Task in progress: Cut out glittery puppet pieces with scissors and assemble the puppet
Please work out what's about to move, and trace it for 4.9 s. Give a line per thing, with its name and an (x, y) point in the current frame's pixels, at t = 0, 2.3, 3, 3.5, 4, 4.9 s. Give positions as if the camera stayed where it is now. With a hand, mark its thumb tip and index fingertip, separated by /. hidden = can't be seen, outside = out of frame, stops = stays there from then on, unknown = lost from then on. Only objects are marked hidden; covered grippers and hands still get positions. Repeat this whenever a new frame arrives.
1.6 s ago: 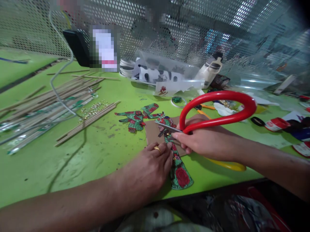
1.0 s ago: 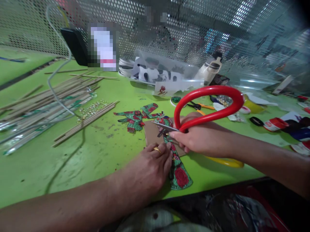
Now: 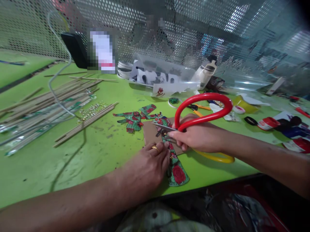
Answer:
large scissors with red and yellow handles: (193, 128) (217, 145) (231, 154) (223, 150) (213, 148) (214, 145)
large green and red glittery puppet body: (173, 155) hidden (173, 143) (170, 142) (166, 141) (166, 140)
right hand: (169, 134)/(181, 146) (187, 145)/(196, 155) (191, 148)/(198, 162) (188, 144)/(196, 160) (181, 143)/(189, 159) (180, 141)/(189, 158)

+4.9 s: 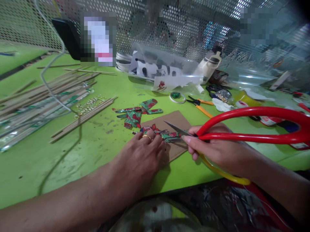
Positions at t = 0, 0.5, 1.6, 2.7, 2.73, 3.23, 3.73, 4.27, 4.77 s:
large scissors with red and yellow handles: (219, 140) (216, 141) (196, 126) (208, 125) (208, 125) (218, 125) (208, 124) (211, 129) (202, 119)
left hand: (158, 157)/(164, 147) (159, 155)/(163, 148) (162, 157)/(163, 146) (161, 153)/(162, 148) (161, 154)/(162, 149) (162, 156)/(165, 154) (165, 155)/(165, 156) (165, 156)/(163, 159) unknown
right hand: (183, 136)/(192, 153) (182, 137)/(190, 153) (172, 131)/(181, 144) (177, 127)/(186, 141) (177, 127)/(185, 141) (181, 126)/(191, 143) (177, 125)/(186, 140) (179, 129)/(189, 144) (174, 127)/(186, 138)

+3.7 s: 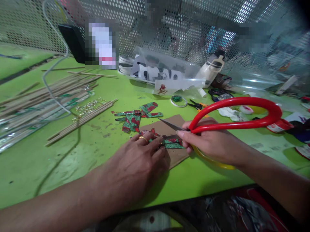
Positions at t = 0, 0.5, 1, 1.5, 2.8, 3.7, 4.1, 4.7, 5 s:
large scissors with red and yellow handles: (211, 131) (213, 136) (204, 126) (199, 118) (201, 123) (197, 119) (201, 121) (195, 120) (202, 123)
right hand: (178, 131)/(186, 147) (180, 135)/(189, 151) (174, 132)/(187, 145) (173, 130)/(184, 141) (173, 131)/(185, 145) (172, 131)/(183, 145) (171, 132)/(182, 144) (170, 132)/(180, 144) (173, 132)/(186, 146)

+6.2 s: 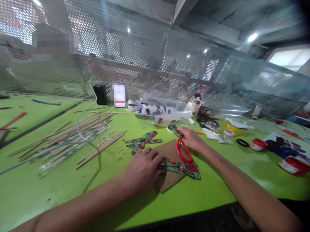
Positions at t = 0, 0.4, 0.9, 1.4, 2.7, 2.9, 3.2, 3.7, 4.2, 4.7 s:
large scissors with red and yellow handles: (185, 146) (190, 153) (194, 152) (194, 152) (194, 152) (194, 152) (190, 153) (201, 142) (207, 140) (201, 138)
large green and red glittery puppet body: (176, 167) (179, 172) (179, 172) (178, 175) (125, 144) (119, 140) (117, 143) (118, 144) stops
left hand: (163, 168)/(164, 160) (159, 169)/(164, 160) (158, 167)/(160, 163) (159, 157)/(161, 154) unknown
right hand: (184, 137)/(175, 131) (189, 144)/(179, 137) (173, 160)/(169, 153) (169, 169)/(161, 158) (184, 136)/(185, 139) (194, 146)/(196, 150) (193, 147)/(192, 149) (203, 138)/(202, 134) (198, 135)/(193, 133) (200, 123)/(190, 130)

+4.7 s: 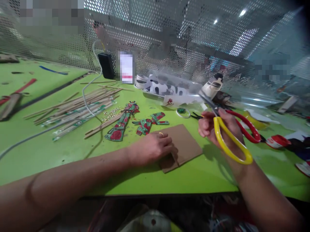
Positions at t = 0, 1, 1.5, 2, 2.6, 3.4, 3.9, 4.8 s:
large scissors with red and yellow handles: (228, 128) (210, 140) (208, 142) (214, 136) (212, 138) (210, 141) stops
small green and red glittery puppet limb: hidden (171, 143) (170, 146) (173, 154) (177, 160) (179, 163) stops
left hand: (173, 156)/(172, 155) (193, 161)/(191, 169) (182, 168)/(179, 167) (167, 162)/(171, 163) (166, 172)/(179, 165) (169, 183)/(178, 163) (168, 186)/(179, 163) (169, 183)/(176, 166)
right hand: (219, 108)/(204, 115) (199, 130)/(174, 134) (199, 114)/(184, 128) (190, 133)/(196, 152) (190, 137)/(196, 156) (190, 144)/(199, 162) (189, 144)/(199, 163) (189, 140)/(199, 164)

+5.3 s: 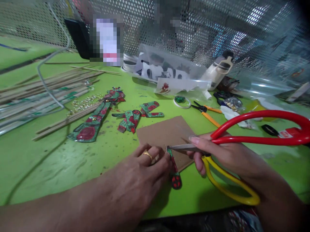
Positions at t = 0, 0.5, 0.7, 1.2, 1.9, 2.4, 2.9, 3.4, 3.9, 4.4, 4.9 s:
large scissors with red and yellow handles: (230, 151) (230, 152) (230, 152) (231, 153) (237, 161) (240, 168) (242, 182) (241, 183) (240, 182) (239, 181) (238, 158)
left hand: (162, 194)/(172, 170) (160, 195)/(177, 173) (160, 196)/(177, 172) (160, 194)/(178, 173) (157, 188)/(172, 169) (160, 186)/(176, 167) (161, 189)/(174, 168) (162, 188)/(175, 165) (162, 189)/(175, 164) (161, 189)/(176, 165) (161, 192)/(175, 168)
right hand: (190, 138)/(200, 170) (190, 139)/(200, 171) (191, 140)/(200, 171) (189, 139)/(199, 170) (183, 146)/(200, 169) (184, 156)/(207, 169) (185, 163)/(208, 175) (186, 161)/(209, 177) (185, 162)/(208, 177) (187, 161)/(209, 176) (184, 151)/(205, 167)

